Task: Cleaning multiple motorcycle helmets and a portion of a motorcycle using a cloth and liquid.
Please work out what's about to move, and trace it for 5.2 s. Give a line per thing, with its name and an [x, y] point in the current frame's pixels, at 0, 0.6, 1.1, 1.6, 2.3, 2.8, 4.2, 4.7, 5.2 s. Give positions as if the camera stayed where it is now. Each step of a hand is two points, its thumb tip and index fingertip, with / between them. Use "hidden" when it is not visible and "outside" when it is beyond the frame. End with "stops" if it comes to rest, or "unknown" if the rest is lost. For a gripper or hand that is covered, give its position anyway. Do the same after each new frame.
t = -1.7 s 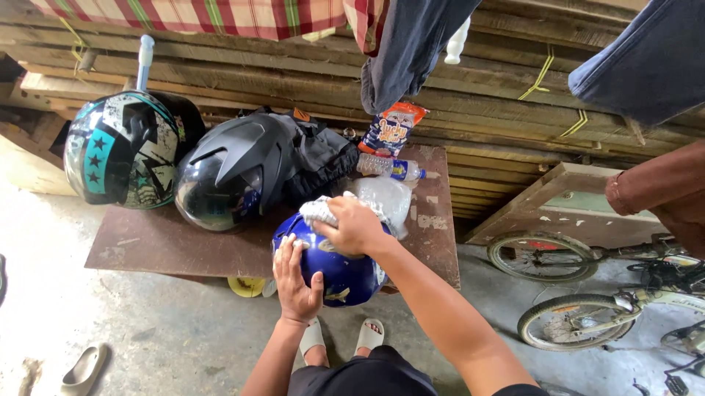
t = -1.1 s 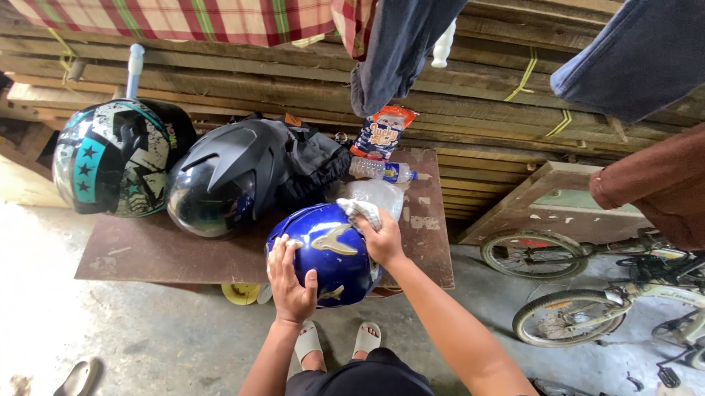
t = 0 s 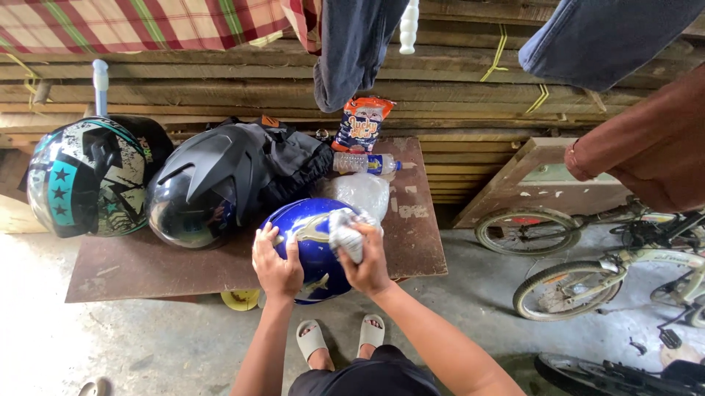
blue motorcycle helmet: [313, 250] [311, 251] [313, 252] [311, 254] [316, 251] [315, 251] [313, 233] [315, 234] [306, 232]
white checked cloth: [348, 232] [331, 230] [351, 211] [353, 227] [372, 236] [373, 238] [352, 211] [369, 214] [352, 216]
left hand: [293, 239]/[275, 229] [296, 242]/[278, 231] [294, 242]/[276, 232] [294, 247]/[277, 236] [293, 244]/[275, 233] [291, 243]/[275, 233] [285, 207]/[274, 204] stops
right hand: [339, 249]/[344, 231] [326, 250]/[326, 233] [348, 218]/[350, 209] [351, 239]/[355, 215] [366, 246]/[369, 226] [367, 250]/[370, 230] [346, 221]/[356, 202] [363, 222]/[362, 212] [343, 225]/[352, 208]

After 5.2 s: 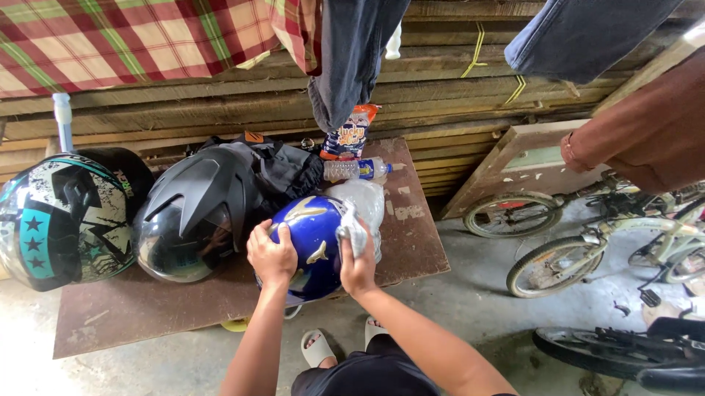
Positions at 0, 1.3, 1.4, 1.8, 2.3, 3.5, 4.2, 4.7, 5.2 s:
blue motorcycle helmet: [307, 249] [316, 251] [315, 251] [316, 245] [323, 236] [315, 249] [356, 236] [365, 231] [374, 235]
white checked cloth: [352, 228] [339, 201] [347, 201] [372, 212] [389, 206] [345, 220] [344, 196] [348, 179] [364, 191]
left hand: [284, 225]/[270, 221] [272, 232]/[267, 225] [263, 250]/[254, 242] [272, 291]/[283, 286] [269, 282]/[276, 279] [274, 242]/[260, 245] [318, 220]/[312, 222] [339, 215]/[329, 214] [337, 211]/[342, 208]
right hand: [345, 238]/[352, 220] [338, 206]/[337, 205] [346, 207]/[341, 207] [372, 219]/[364, 221] [389, 213]/[381, 216] [347, 239]/[343, 219] [343, 210]/[342, 191] [348, 186]/[351, 179] [362, 207]/[362, 182]

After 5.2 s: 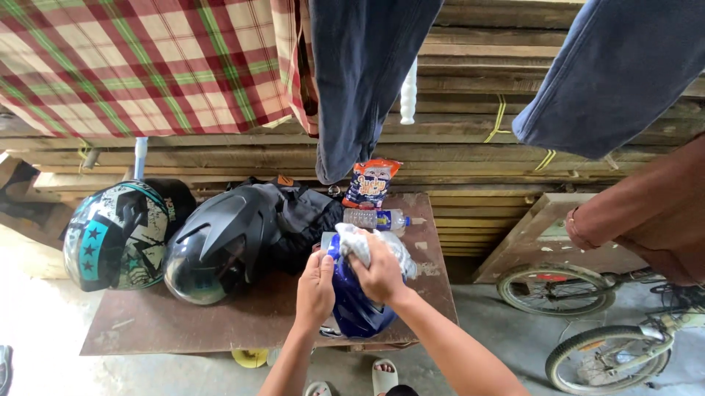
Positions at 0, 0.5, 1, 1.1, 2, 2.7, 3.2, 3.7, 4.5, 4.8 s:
blue motorcycle helmet: [361, 286] [363, 291] [365, 291] [363, 293] [364, 285] [362, 284] [362, 281] [357, 273] stops
white checked cloth: [355, 242] [352, 255] [358, 241] [349, 250] [361, 235] [364, 260] [357, 264] [364, 256] [356, 250] [357, 252]
left hand: [327, 257]/[335, 255] [332, 262]/[341, 262] [338, 270]/[345, 268] [338, 269]/[346, 266] [334, 256]/[344, 257] [330, 253]/[354, 256] [328, 253]/[351, 257] [326, 237]/[341, 241] [324, 235]/[337, 233] [321, 232]/[334, 230]
right hand: [350, 257]/[354, 233] [350, 272]/[349, 250] [360, 249]/[359, 239] [351, 262]/[350, 246] [362, 243]/[361, 234] [350, 283]/[350, 254] [345, 296]/[340, 264] [348, 287]/[349, 258] [339, 278]/[335, 244] [337, 281]/[334, 251]

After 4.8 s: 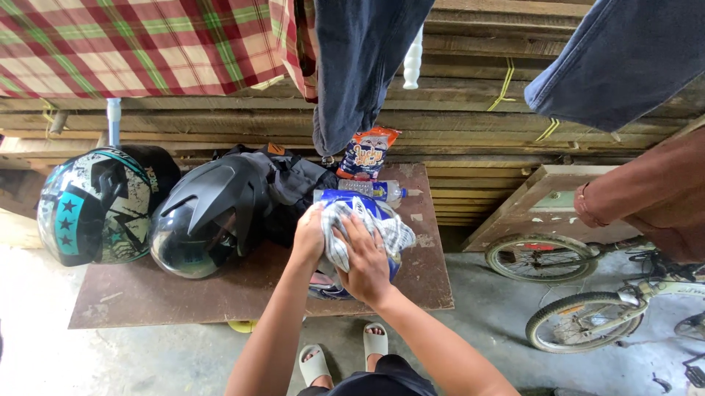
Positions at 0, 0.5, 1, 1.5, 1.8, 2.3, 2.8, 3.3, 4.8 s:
blue motorcycle helmet: [354, 245] [347, 241] [325, 236] [319, 225] [324, 223] [315, 225] [315, 243] [302, 252] [263, 308]
white checked cloth: [357, 228] [369, 269] [356, 219] [344, 227] [331, 267] [350, 204] [376, 215] [359, 250] [318, 252]
left hand: [318, 207]/[331, 204] [305, 194]/[317, 205] [279, 205]/[290, 202] [288, 191]/[297, 204] [284, 187]/[289, 205] [277, 198]/[287, 204] [269, 235]/[282, 230] [259, 242]/[244, 231] [245, 328]/[214, 303]
right hand: [336, 258]/[334, 227] [357, 289]/[356, 267] [341, 230]/[359, 205] [328, 249]/[332, 222] [329, 288]/[316, 265] [340, 216]/[358, 190] [370, 212]/[364, 211] [353, 255]/[363, 238] [315, 262]/[307, 265]

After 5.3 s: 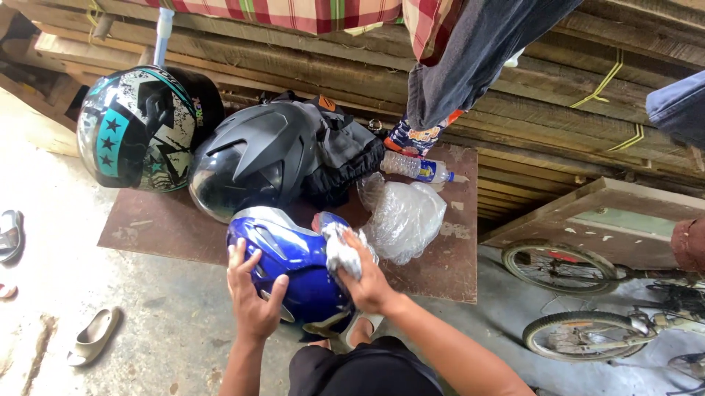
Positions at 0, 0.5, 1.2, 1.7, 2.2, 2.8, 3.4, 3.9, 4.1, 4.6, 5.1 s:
blue motorcycle helmet: [295, 271] [299, 273] [310, 280] [316, 281] [319, 278] [303, 271] [327, 272] [337, 273] [340, 274] [342, 276] [327, 276]
white checked cloth: [343, 251] [355, 238] [345, 217] [349, 221] [352, 223] [357, 267] [329, 219] [351, 192] [362, 191] [379, 202] [379, 229]
left hand: [283, 276]/[256, 251] [296, 274]/[269, 250] [318, 286]/[290, 259] [329, 293]/[306, 263] [332, 289]/[311, 257] [311, 272]/[280, 247] [345, 281]/[328, 242] [362, 298]/[354, 261] [365, 301]/[359, 263] [362, 317]/[359, 285] [291, 290]/[283, 253]
right hand: [341, 272]/[347, 234] [351, 253]/[352, 233] [342, 224]/[333, 225] [344, 228]/[344, 233] [347, 232]/[346, 229] [348, 286]/[362, 251] [325, 231]/[326, 205] [344, 199]/[341, 192] [355, 197]/[355, 190] [373, 202]/[375, 200] [371, 229]/[375, 222]

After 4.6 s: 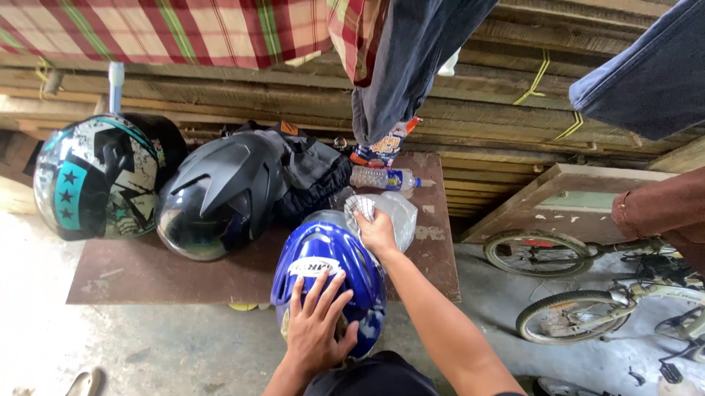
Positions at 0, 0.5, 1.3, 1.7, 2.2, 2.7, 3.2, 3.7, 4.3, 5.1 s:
blue motorcycle helmet: [328, 286] [314, 288] [317, 290] [317, 286] [311, 288] [311, 299] [312, 304] [314, 305] [317, 306] [313, 291]
white checked cloth: [359, 209] [360, 236] [334, 214] [359, 228] [368, 275] [361, 274] [362, 277] [377, 266] [374, 262] [380, 258]
left hand: [352, 323]/[345, 292] [279, 307]/[268, 271] [318, 308]/[276, 265] [318, 299]/[277, 258] [308, 307]/[265, 268] [305, 322]/[261, 283] [305, 326]/[263, 286] [307, 328]/[264, 288] [309, 327]/[269, 284] [311, 301]/[269, 263]
right hand: [353, 210]/[354, 208] [353, 237]/[356, 229] [330, 223]/[326, 223] [356, 240]/[354, 228] [366, 255]/[348, 256] [368, 251]/[348, 256] [375, 248]/[347, 253] [401, 239]/[364, 241] [389, 237]/[361, 240] [402, 241]/[373, 240]

